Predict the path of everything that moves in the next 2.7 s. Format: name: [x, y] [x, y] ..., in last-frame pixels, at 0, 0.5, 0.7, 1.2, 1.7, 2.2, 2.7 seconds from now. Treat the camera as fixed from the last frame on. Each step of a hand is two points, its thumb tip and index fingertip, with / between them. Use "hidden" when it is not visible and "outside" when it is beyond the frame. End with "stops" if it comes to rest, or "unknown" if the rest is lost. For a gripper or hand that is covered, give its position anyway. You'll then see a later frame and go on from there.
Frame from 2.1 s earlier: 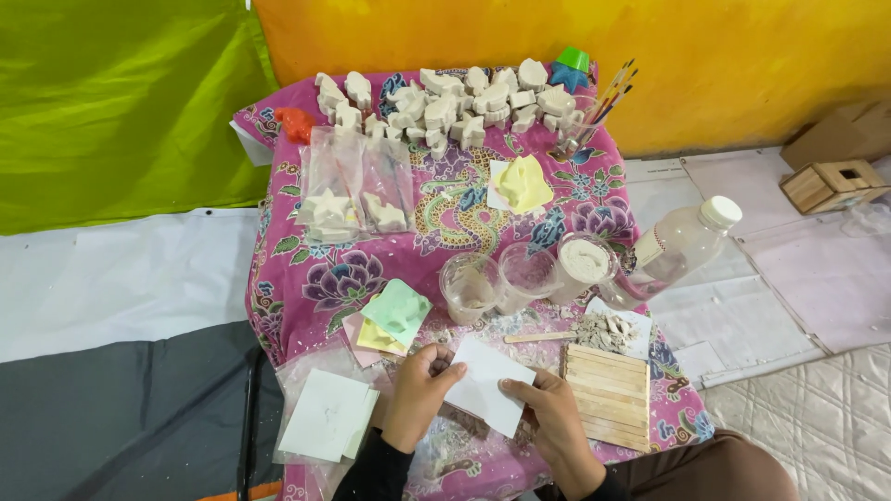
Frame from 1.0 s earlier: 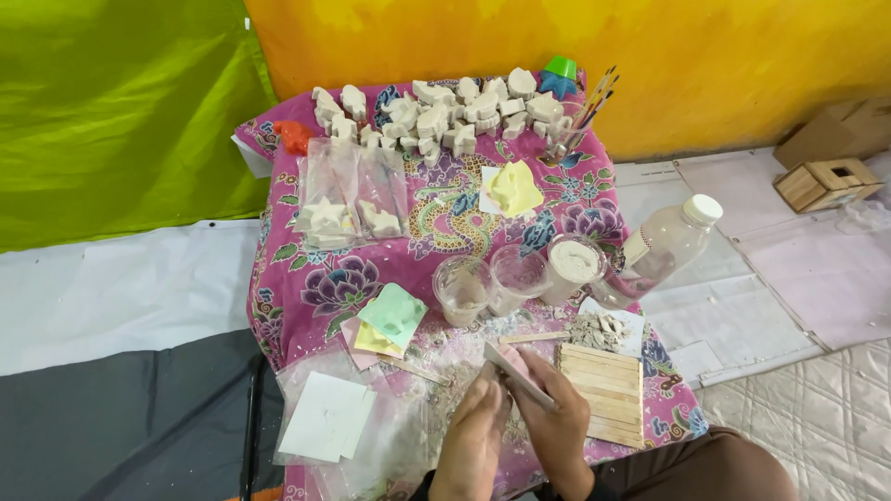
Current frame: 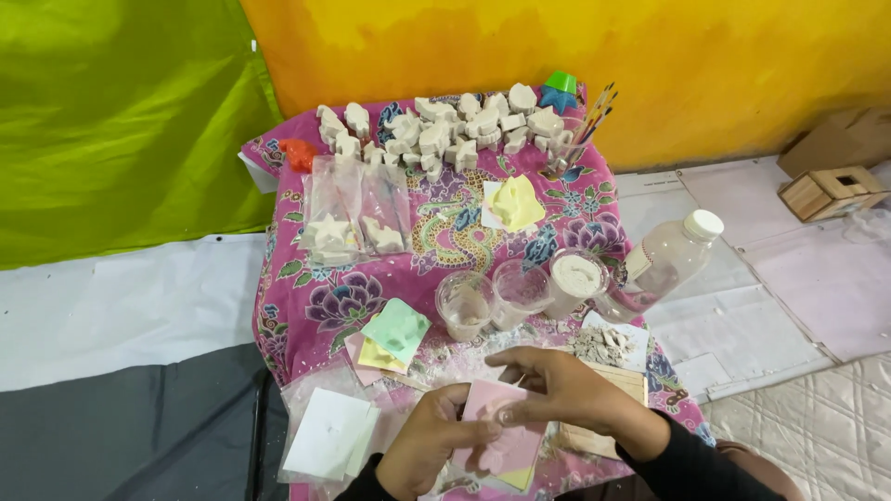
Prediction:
pink mold with white backing card: [501, 431] [469, 248] [452, 209] stops
left hand: [504, 426]/[505, 410] [457, 251]/[445, 229] [444, 203]/[427, 188] [429, 215]/[427, 211] [428, 211]/[428, 212] [442, 212]/[424, 202] [401, 273]/[383, 254]
right hand: [503, 415]/[487, 363] [484, 235]/[483, 218] [468, 199]/[472, 199] [461, 209]/[472, 212] [462, 201]/[480, 212] [510, 201]/[498, 186] [513, 211]/[495, 206]

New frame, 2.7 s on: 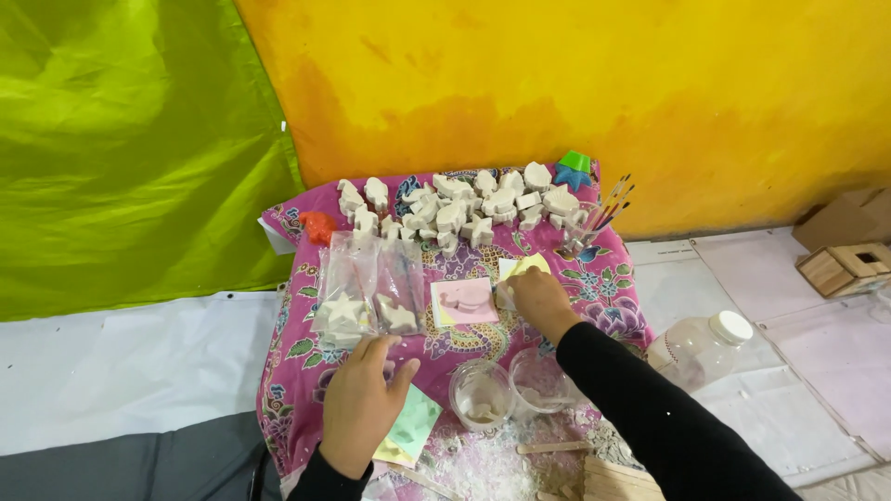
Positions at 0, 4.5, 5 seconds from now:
yellow mold with white backing card: [525, 276] outside outside
right hand: [528, 290]/[510, 283] outside outside

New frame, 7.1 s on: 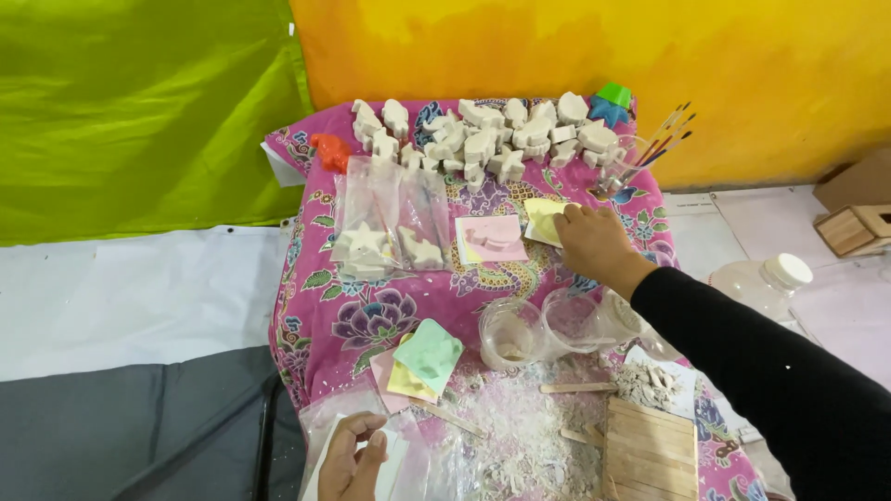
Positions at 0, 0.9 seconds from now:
yellow mold with white backing card: [548, 223] [566, 214]
left hand: [379, 429]/[386, 420] [430, 370]/[429, 369]
right hand: [570, 238]/[560, 219] [538, 156]/[516, 161]

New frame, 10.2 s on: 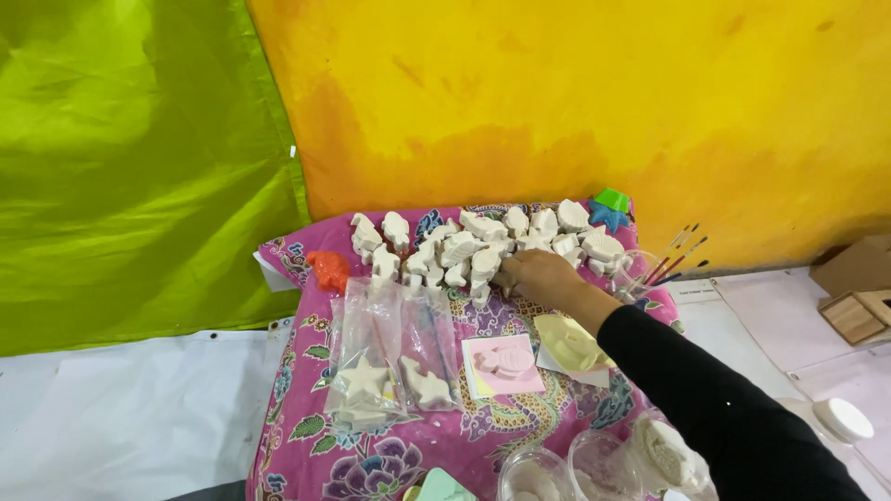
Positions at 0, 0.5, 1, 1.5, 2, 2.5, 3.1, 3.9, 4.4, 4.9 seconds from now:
white plaster star: [508, 280] [528, 302] outside outside outside outside outside outside outside outside
right hand: [518, 282]/[515, 275] [543, 318]/[536, 289] outside outside outside outside outside outside outside outside

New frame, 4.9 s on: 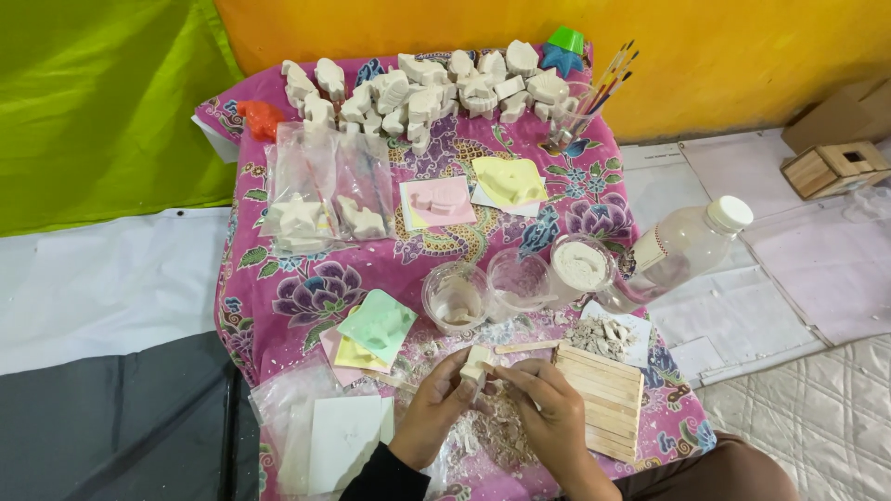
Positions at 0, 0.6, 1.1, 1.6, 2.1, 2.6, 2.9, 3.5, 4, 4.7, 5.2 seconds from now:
left hand: [476, 378]/[481, 349] [482, 387]/[482, 348] [483, 389]/[482, 350] [482, 387]/[483, 351] [484, 393]/[484, 352] [491, 394]/[490, 356] [492, 395]/[490, 355] [490, 391]/[486, 352] [488, 391]/[486, 351] [472, 378]/[479, 352] [472, 381]/[477, 352]
right hand: [510, 384]/[501, 365] [506, 395]/[499, 374] [505, 402]/[497, 381] [505, 403]/[497, 382] [511, 402]/[502, 381] [523, 390]/[511, 373] [518, 383]/[507, 368] [512, 384]/[500, 369] [507, 395]/[499, 376] [510, 381]/[505, 359] [505, 391]/[499, 368]

